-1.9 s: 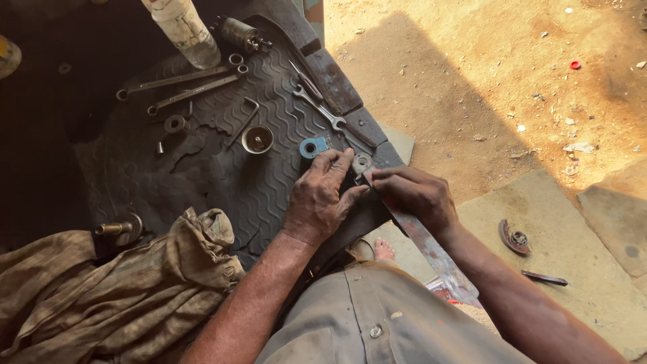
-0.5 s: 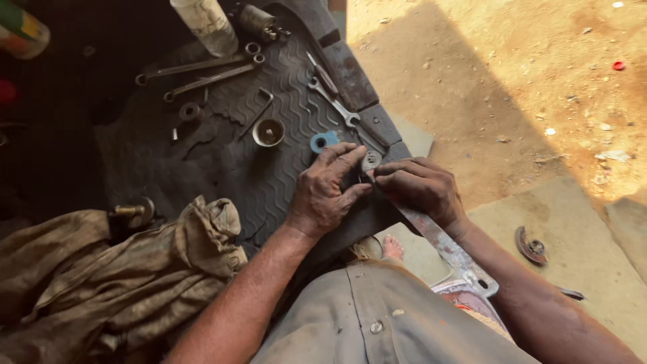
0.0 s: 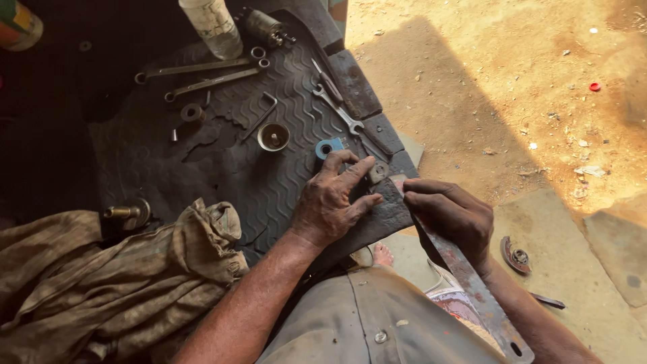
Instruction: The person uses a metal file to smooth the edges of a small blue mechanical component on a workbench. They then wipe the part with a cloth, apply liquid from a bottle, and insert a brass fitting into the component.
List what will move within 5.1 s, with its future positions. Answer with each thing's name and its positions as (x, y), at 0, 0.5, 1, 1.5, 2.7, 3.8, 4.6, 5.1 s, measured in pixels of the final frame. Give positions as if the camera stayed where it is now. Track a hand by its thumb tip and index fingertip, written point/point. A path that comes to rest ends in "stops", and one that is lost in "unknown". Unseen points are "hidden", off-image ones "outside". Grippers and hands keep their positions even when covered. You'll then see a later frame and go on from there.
flat metal file with red paint: (463, 275) (436, 261) (408, 256) (418, 247) (192, 188) (193, 196) stops
small metal bracket: (377, 174) (371, 173) (369, 177) (367, 178) (374, 174) hidden hidden (392, 172)
clear plastic bottle with green cap: (212, 22) (212, 22) (212, 22) (212, 22) (212, 22) (212, 22) outside (518, 156)
left hand: (380, 201)/(370, 159) (384, 197)/(363, 159) (386, 204)/(367, 168) (391, 201)/(371, 172) (382, 200)/(368, 164) (372, 202)/(373, 195) (376, 202)/(377, 199) (385, 156)/(397, 154)
right hand: (405, 200)/(405, 193) (387, 196)/(384, 188) (383, 198)/(378, 185) (384, 197)/(379, 187) (237, 199)/(239, 191) (268, 19)/(283, 7) outside (503, 186)/(491, 110)

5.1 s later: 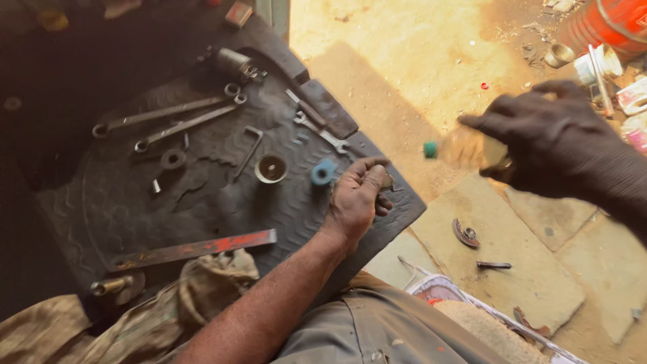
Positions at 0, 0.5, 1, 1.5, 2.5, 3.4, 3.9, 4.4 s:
small metal bracket: (385, 182) (410, 164) (374, 165) (350, 182) (341, 192) (329, 195) (323, 188) (324, 188)
clear plastic bottle with green cap: (480, 150) (522, 110) (483, 115) (444, 135) (432, 140) (344, 46) (252, 45) (276, 49)
left hand: (379, 169)/(384, 165) (400, 142)/(409, 153) (367, 145)/(378, 152) (337, 162)/(351, 171) (332, 169)/(332, 167) (327, 182)/(326, 185) (316, 182)/(322, 175) (318, 187)/(320, 175)
right hand: (482, 176)/(461, 117) (491, 137)/(467, 115) (447, 143)/(418, 118) (410, 166)/(379, 140) (402, 167)/(364, 142) (316, 60)/(322, 5) (231, 49)/outside (261, 75)/outside

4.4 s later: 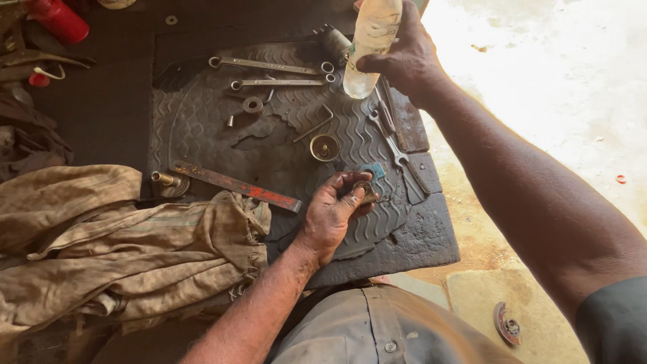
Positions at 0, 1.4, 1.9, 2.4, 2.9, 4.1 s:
small metal bracket: (365, 193) (370, 218) (363, 205) (320, 196) (318, 190) (290, 204)
clear plastic bottle with green cap: (373, 42) (366, 56) stops
large dirty beige cloth: (126, 243) (126, 243) (95, 258) (91, 263) (82, 262) (63, 258)
left hand: (360, 189)/(367, 180) (256, 221)/(237, 214) (216, 210)/(210, 212) (281, 169)/(299, 166) (304, 180)/(305, 180) (280, 161)/(305, 180)
right hand: (355, 65)/outside (381, 227)/(378, 217) (381, 221)/(376, 212) (323, 196)/(320, 190) (317, 196)/(314, 188) (315, 203)/(320, 196)

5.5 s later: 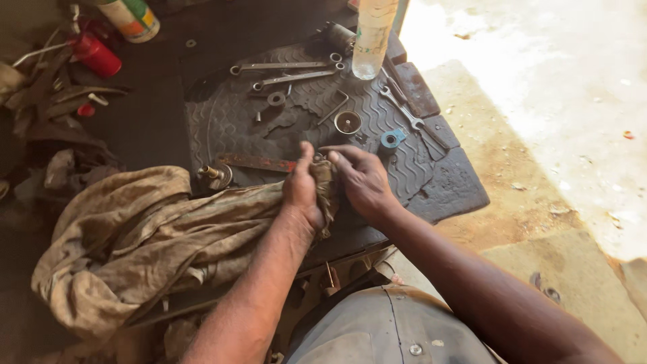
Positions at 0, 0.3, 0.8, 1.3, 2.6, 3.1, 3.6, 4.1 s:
small metal bracket: (323, 162) (327, 170) hidden hidden hidden (336, 169) (331, 178) (332, 168)
left hand: (305, 133)/(332, 145) (299, 146)/(320, 153) (317, 166)/(329, 161) (330, 153)/(332, 144) (320, 143)/(331, 156) (281, 151)/(303, 143) (338, 171)/(335, 164) (344, 163)/(345, 154)
right hand: (318, 143)/(310, 140) (317, 174)/(320, 159) (318, 156)/(324, 169) (325, 148)/(321, 160) (320, 179)/(328, 144) (334, 169)/(334, 159) (332, 174)/(329, 163) (336, 164)/(347, 136)

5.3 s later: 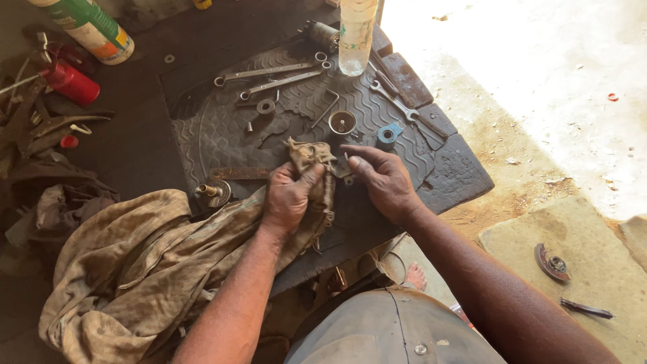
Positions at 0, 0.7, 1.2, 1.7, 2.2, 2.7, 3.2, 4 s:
small metal bracket: (343, 169) (348, 166) (365, 163) (343, 162) (346, 159) (348, 156) (355, 158) (323, 163)
large dirty beige cloth: (162, 271) (162, 264) (164, 262) (167, 263) (161, 264) (157, 264) (154, 264) (166, 255)
left hand: (319, 160)/(327, 159) (321, 161)/(329, 161) (287, 145)/(306, 142) (340, 170)/(336, 159) (347, 194)/(345, 178) (279, 163)/(293, 160) (317, 180)/(291, 165) (310, 150)/(322, 152)
right hand: (345, 158)/(336, 145) (348, 145)/(333, 149) (360, 147)/(344, 146) (348, 158)/(337, 159) (334, 167)/(328, 154) (353, 142)/(340, 139) (357, 153)/(353, 129) (398, 161)/(392, 160)

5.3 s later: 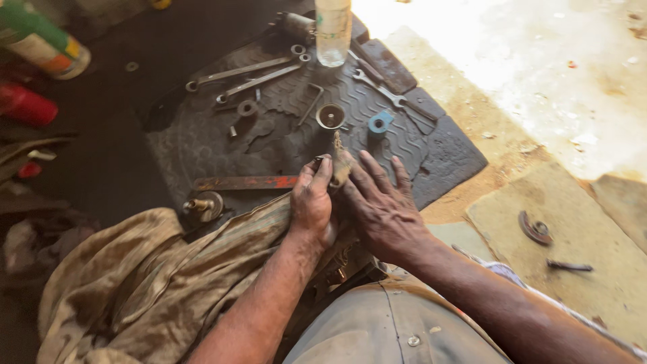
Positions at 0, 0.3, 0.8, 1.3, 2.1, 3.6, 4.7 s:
small metal bracket: (322, 162) (330, 168) hidden hidden hidden (325, 165) (335, 159)
large dirty beige cloth: (167, 288) (173, 296) (175, 294) (168, 289) (167, 297) (169, 305) (160, 327)
left hand: (323, 161)/(332, 157) (315, 149)/(324, 156) (315, 146)/(329, 154) (309, 143)/(335, 151) (340, 147)/(339, 153) (308, 142)/(332, 143) (323, 146)/(332, 134)
right hand: (358, 215)/(340, 171) (373, 190)/(366, 181) (331, 198)/(322, 163) (329, 209)/(326, 171) (330, 214)/(320, 135) (341, 181)/(344, 165) (357, 157)/(359, 133)

